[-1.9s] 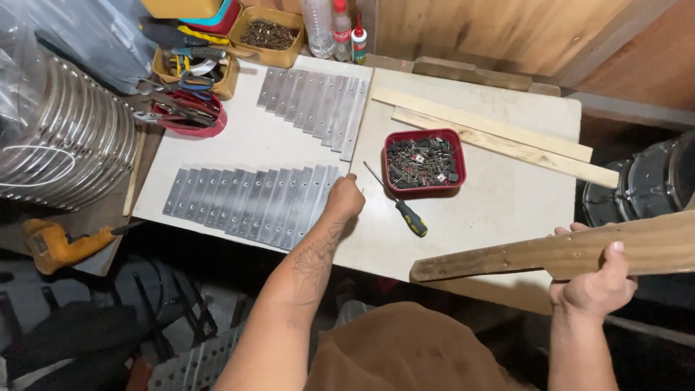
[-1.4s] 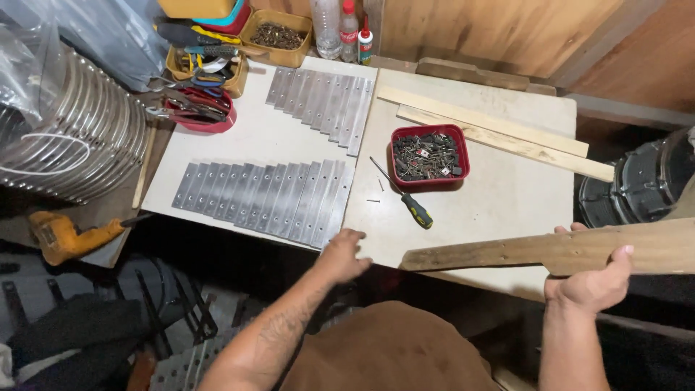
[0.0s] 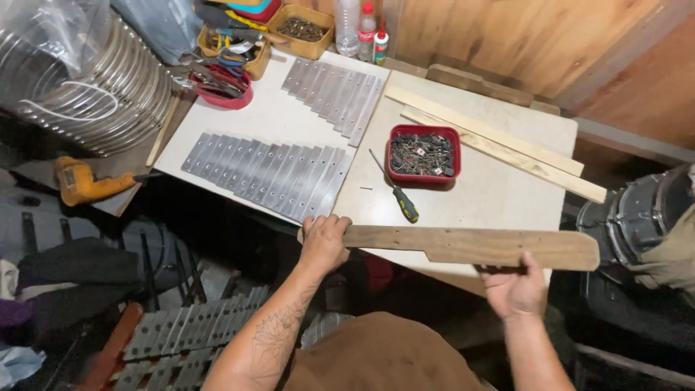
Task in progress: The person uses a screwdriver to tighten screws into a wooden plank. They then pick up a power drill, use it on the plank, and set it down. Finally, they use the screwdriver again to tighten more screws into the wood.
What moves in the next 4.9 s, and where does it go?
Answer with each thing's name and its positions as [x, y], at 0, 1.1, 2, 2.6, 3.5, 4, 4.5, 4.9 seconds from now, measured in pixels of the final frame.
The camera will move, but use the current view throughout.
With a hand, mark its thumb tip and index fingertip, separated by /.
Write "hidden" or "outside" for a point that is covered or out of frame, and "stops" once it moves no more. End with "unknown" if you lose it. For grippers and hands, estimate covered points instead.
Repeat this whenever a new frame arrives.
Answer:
brown notched wooden plank: [462, 244] [415, 209] [436, 181] [438, 176] hidden hidden hidden [430, 183]
orange power drill: [85, 184] [85, 184] [85, 184] [85, 184] [65, 175] [103, 200] [102, 218] [239, 157]
left hand: [340, 249]/[348, 226] [350, 199]/[350, 164] [314, 292]/[304, 274] [266, 251]/[258, 243] [82, 168]/[94, 187] [119, 203]/[125, 211] [121, 225]/[110, 231] [225, 184]/[216, 158]
right hand: [529, 251]/[514, 238] [440, 288]/[464, 253] [428, 231]/[455, 200] [432, 230]/[461, 199] unknown

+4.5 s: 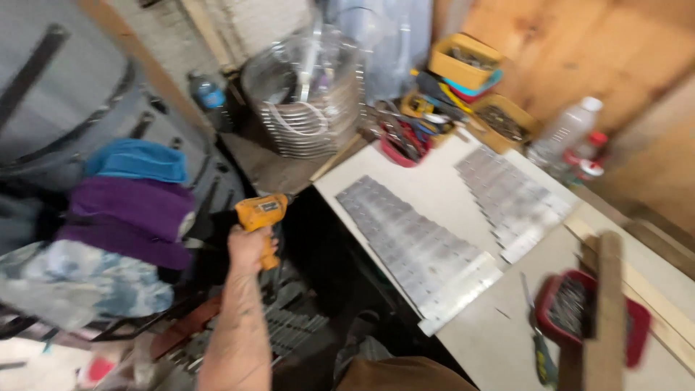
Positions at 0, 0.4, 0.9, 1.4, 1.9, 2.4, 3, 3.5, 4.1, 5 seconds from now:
orange power drill: [261, 214] [420, 249] [648, 314] [663, 312] [691, 323] [693, 328] outside outside outside [692, 333]
left hand: [271, 227]/[259, 226] [400, 273]/[398, 238] [613, 324]/[620, 289] [630, 317]/[634, 286] [658, 319]/[664, 289] [667, 332]/[664, 306] [681, 346]/[664, 314] [677, 341]/[661, 311] [666, 329]/[660, 300] [662, 341]/[658, 311]

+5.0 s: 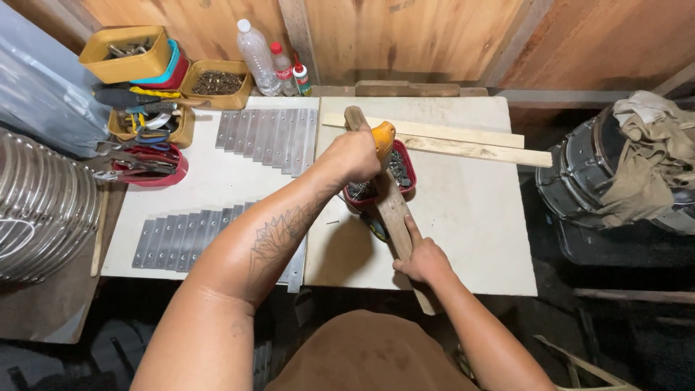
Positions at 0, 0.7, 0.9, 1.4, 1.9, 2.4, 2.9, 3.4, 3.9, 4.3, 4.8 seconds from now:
brown notched wooden plank: [392, 204] [392, 205] [391, 205] [390, 206] [390, 206] [391, 206] [393, 206] [392, 205] [392, 206] [389, 209] [419, 172]
orange power drill: [382, 141] [383, 132] [386, 131] [392, 135] [391, 137] [392, 133] [393, 130] [390, 138] [391, 141] [388, 140] [400, 81]
left hand: [373, 161]/[365, 143] [369, 152]/[363, 135] [371, 152]/[366, 136] [380, 154]/[373, 141] [387, 159]/[374, 144] [382, 148]/[371, 139] [382, 147]/[376, 136] [379, 157]/[375, 144] [376, 161]/[374, 145] [375, 158]/[371, 143] [389, 110]/[377, 88]
right hand: [396, 264]/[409, 219] [396, 263]/[409, 218] [395, 263]/[409, 218] [395, 265]/[408, 219] [396, 264]/[408, 219] [396, 264]/[408, 219] [396, 265]/[409, 219] [396, 265]/[408, 219] [396, 265]/[409, 219] [395, 263]/[407, 219] [441, 231]/[443, 178]

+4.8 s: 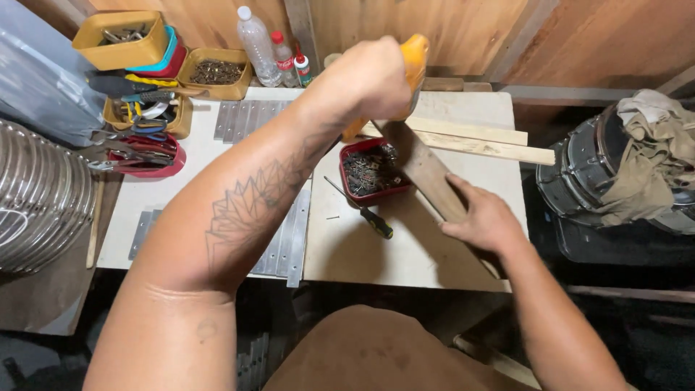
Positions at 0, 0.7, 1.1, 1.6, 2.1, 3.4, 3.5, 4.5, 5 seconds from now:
brown notched wooden plank: [424, 168] [413, 182] [398, 203] [397, 203] [397, 203] [398, 203] [398, 203] [394, 207] [388, 211]
orange power drill: [408, 74] [398, 93] [378, 130] [377, 134] [382, 136] [364, 134] [365, 135] [366, 146] [346, 148]
left hand: [396, 104]/[384, 80] [380, 113]/[373, 104] [367, 147]/[360, 130] [364, 159]/[359, 137] [370, 153]/[363, 137] [352, 153]/[345, 135] [352, 155]/[345, 138] [351, 171]/[346, 138] [331, 167]/[334, 131]
right hand: [444, 228]/[448, 174] [439, 241]/[436, 191] [414, 261]/[422, 215] [415, 262]/[421, 217] [418, 264]/[421, 219] [418, 265]/[420, 218] [418, 265]/[420, 218] [406, 267]/[412, 220] [399, 269]/[404, 224]

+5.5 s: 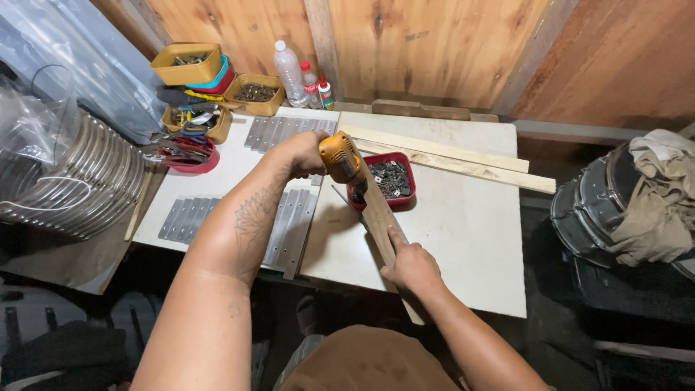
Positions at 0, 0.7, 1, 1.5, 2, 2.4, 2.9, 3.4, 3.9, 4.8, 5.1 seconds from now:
brown notched wooden plank: [378, 215] [392, 178] [375, 163] [374, 170] [358, 171] [389, 199] [385, 212] [380, 210] [379, 209] [382, 202] [384, 200]
orange power drill: [340, 157] [317, 184] [300, 204] [299, 207] [281, 206] [254, 210] [242, 215] [273, 216] [289, 219] [296, 211] [290, 210]
left hand: [324, 172]/[331, 144] [313, 214]/[291, 178] [306, 237]/[304, 222] [297, 236]/[299, 226] [279, 236]/[280, 223] [244, 237]/[246, 220] [233, 240]/[236, 225] [265, 243]/[267, 226] [284, 244]/[279, 232] [291, 236]/[286, 227] [284, 233]/[282, 222]
right hand: [384, 270]/[393, 229] [411, 243]/[421, 230] [415, 251]/[413, 227] [402, 264]/[403, 224] [381, 263]/[386, 218] [376, 259]/[404, 226] [380, 272]/[400, 233] [384, 271]/[396, 230] [390, 270]/[401, 231] [389, 265]/[400, 225] [390, 260]/[401, 221]

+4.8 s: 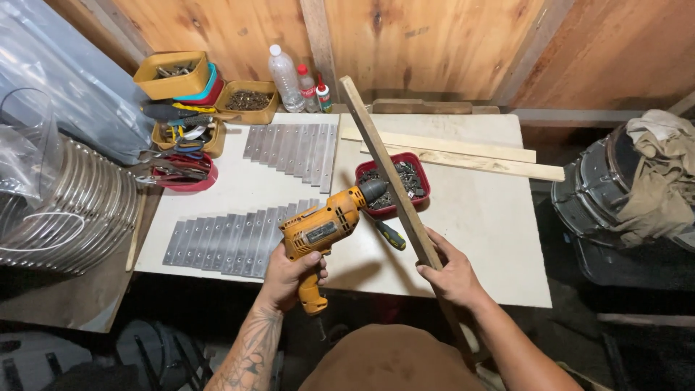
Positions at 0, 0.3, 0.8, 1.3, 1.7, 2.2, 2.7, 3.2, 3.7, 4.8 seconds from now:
brown notched wooden plank: [405, 206] [408, 204] [407, 201] [411, 206] [474, 210] [434, 208] [398, 200] [373, 201] [377, 215] [445, 243]
orange power drill: [321, 225] [317, 225] [313, 225] [318, 229] [249, 242] [165, 335] [101, 354] [55, 328] [67, 310] [61, 307]
left hand: [320, 253]/[312, 242] [316, 251]/[309, 238] [310, 250]/[305, 236] [316, 255]/[308, 240] [257, 266]/[251, 257] [184, 341]/[180, 341] [129, 348]/[126, 351] [76, 322]/[83, 325] [76, 308]/[86, 319] [180, 265]/[173, 265]
right hand: [420, 270]/[425, 228] [422, 266]/[427, 223] [423, 264]/[427, 222] [426, 270]/[434, 228] [479, 264]/[493, 228] [457, 261]/[455, 226] [417, 255]/[421, 225] [384, 267]/[393, 238] [373, 276]/[389, 248] [436, 287]/[461, 259]

